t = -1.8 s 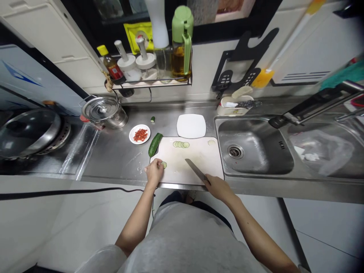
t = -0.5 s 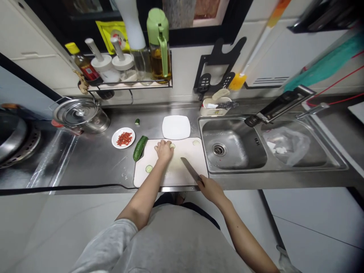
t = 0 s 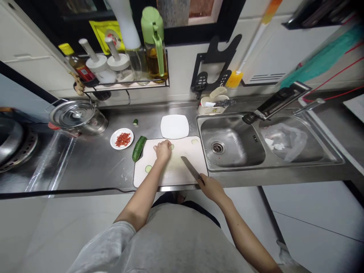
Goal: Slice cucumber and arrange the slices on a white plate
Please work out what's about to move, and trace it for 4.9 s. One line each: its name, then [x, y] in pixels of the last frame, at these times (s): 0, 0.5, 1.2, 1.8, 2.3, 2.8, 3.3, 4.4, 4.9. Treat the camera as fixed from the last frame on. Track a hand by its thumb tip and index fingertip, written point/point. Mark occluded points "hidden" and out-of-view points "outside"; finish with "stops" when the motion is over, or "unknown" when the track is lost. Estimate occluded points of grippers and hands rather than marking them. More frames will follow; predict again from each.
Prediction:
kitchen knife with black handle: [192, 170] [187, 168] [173, 174] [172, 173] [171, 174] [171, 173] [179, 178] stops
round cucumber slice: [171, 146] [163, 163] [162, 166] [161, 165] [162, 165] [161, 165] [161, 165] [149, 168] [148, 169]
left hand: [168, 146]/[171, 146] [162, 163]/[163, 162] [154, 165]/[157, 163] [155, 164]/[157, 163] [155, 164]/[157, 163] [155, 164]/[157, 163] [157, 165]/[157, 164] [145, 170]/[143, 165] [143, 170]/[144, 169]
right hand: [199, 180]/[200, 180] [195, 178]/[196, 179] [181, 179]/[182, 180] [179, 179]/[181, 179] [181, 180]/[179, 179] [182, 180]/[179, 178] [193, 188]/[189, 186] stops

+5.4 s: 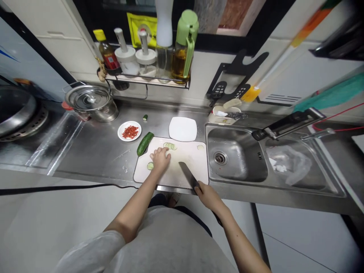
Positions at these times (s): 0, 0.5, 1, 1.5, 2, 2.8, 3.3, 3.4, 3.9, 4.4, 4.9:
kitchen knife with black handle: [189, 176] [194, 179] [195, 176] [190, 175] [177, 176] [172, 175] [173, 176] [173, 176] [173, 175] [178, 179] [180, 181]
round cucumber slice: [173, 147] [174, 147] [172, 157] [164, 165] stops
left hand: [168, 154]/[168, 150] [174, 148]/[173, 146] [171, 157]/[172, 155] [161, 166]/[165, 165] [158, 164]/[161, 163] [158, 164]/[161, 163] [159, 165]/[161, 163] [159, 164]/[161, 163] [159, 164]/[161, 163] [161, 165]/[161, 164] [161, 167]/[162, 167]
right hand: [196, 187]/[195, 187] [201, 189]/[199, 190] [202, 188]/[201, 188] [197, 187]/[197, 188] [186, 186]/[186, 187] [182, 185]/[182, 185] [183, 185]/[182, 184] [184, 185]/[182, 184] [186, 185]/[182, 182] [192, 190]/[187, 188] [192, 193]/[188, 190]

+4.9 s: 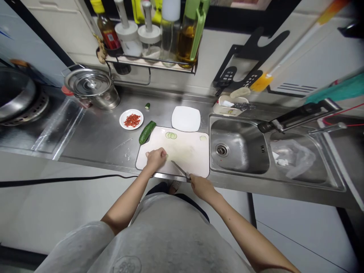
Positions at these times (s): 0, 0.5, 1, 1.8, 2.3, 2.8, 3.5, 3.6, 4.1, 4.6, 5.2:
kitchen knife with black handle: [181, 170] [182, 171] [182, 170] [190, 166] [190, 166] [191, 166] [187, 166] [187, 166] [176, 163] stops
round cucumber slice: [166, 155] [153, 154] [154, 155] [152, 154] hidden hidden hidden hidden hidden hidden hidden
round cucumber slice: [173, 136] [173, 136] [173, 136] [173, 136] [175, 136] [173, 145] [167, 156] stops
left hand: [164, 156]/[165, 156] [150, 155]/[150, 154] [151, 152]/[151, 153] [173, 136]/[175, 134] [173, 136]/[176, 135] [174, 145]/[174, 144] [164, 154]/[167, 152] [162, 153]/[166, 151] [160, 152]/[162, 149] stops
right hand: [193, 181]/[189, 179] [193, 181]/[189, 177] [192, 181]/[189, 179] [199, 177]/[198, 178] [199, 177]/[198, 178] [199, 178]/[198, 178] [195, 176]/[195, 177] [195, 176]/[195, 177] [185, 173]/[184, 174] stops

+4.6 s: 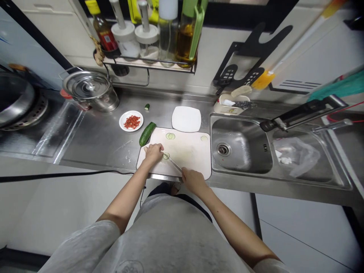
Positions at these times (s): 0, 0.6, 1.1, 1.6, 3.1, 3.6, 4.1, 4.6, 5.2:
kitchen knife with black handle: [175, 165] [175, 165] [175, 164] [177, 165] [185, 165] [185, 164] [187, 164] [190, 164] [190, 165]
round cucumber slice: [166, 155] [166, 156] [166, 156] [166, 155] [157, 157] [154, 155] hidden hidden hidden
left hand: [161, 153]/[163, 151] [161, 153]/[162, 151] [161, 153]/[163, 151] [161, 153]/[163, 151] [155, 156]/[154, 156] [151, 155]/[152, 155] [163, 147]/[163, 145] [171, 136]/[173, 133] [170, 138]/[171, 138]
right hand: [184, 174]/[184, 174] [184, 173]/[184, 173] [187, 174]/[183, 171] [189, 176]/[185, 173] [194, 174]/[192, 175] [194, 174]/[192, 174] [196, 174]/[194, 173] [199, 176]/[197, 173] [198, 176]/[196, 174]

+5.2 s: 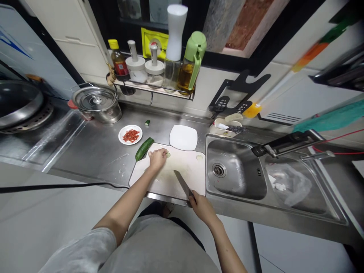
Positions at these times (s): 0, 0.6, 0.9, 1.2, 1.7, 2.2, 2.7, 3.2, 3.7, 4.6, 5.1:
kitchen knife with black handle: [184, 184] [180, 183] [174, 182] [170, 181] [179, 180] [175, 181] [175, 181] [172, 182] [171, 181] [171, 184] [173, 187]
round cucumber slice: [166, 155] [162, 169] [161, 171] [160, 170] [161, 171] [161, 173] [163, 170] stops
left hand: [166, 155]/[167, 154] [159, 168]/[161, 166] [157, 169]/[161, 169] [157, 168]/[160, 167] [158, 168]/[162, 168] [155, 173]/[159, 170] [162, 173]/[160, 170] stops
right hand: [191, 197]/[189, 195] [188, 195]/[187, 195] [182, 195]/[182, 194] [179, 194]/[177, 192] [187, 193]/[186, 192] [183, 193]/[182, 192] [183, 193]/[182, 192] [179, 192]/[178, 192] [179, 193]/[177, 192] [179, 197]/[177, 194] [182, 201]/[180, 199]

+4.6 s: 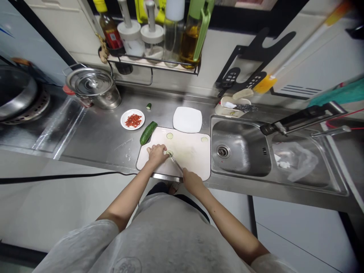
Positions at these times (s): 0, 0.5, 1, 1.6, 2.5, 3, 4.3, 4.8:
kitchen knife with black handle: [177, 165] [180, 168] [183, 170] [182, 167] [182, 165] [188, 163] [177, 163] [175, 162]
round cucumber slice: [169, 154] [170, 153] [170, 154] [154, 155] [154, 155] hidden hidden hidden
round cucumber slice: [169, 136] [169, 136] [169, 136] [169, 136] [169, 136] [170, 135] [167, 154] [166, 154]
left hand: [169, 154]/[166, 151] [169, 154]/[166, 152] [169, 154]/[169, 153] [151, 154]/[151, 152] [151, 151]/[152, 150] [168, 136]/[168, 132] [162, 150]/[166, 150] [163, 150]/[165, 150]
right hand: [186, 177]/[183, 174] [189, 180]/[186, 178] [192, 182]/[188, 177] [190, 179]/[188, 177] [190, 177]/[189, 175] [194, 176]/[194, 174] [185, 174]/[184, 173] [184, 173]/[182, 172]

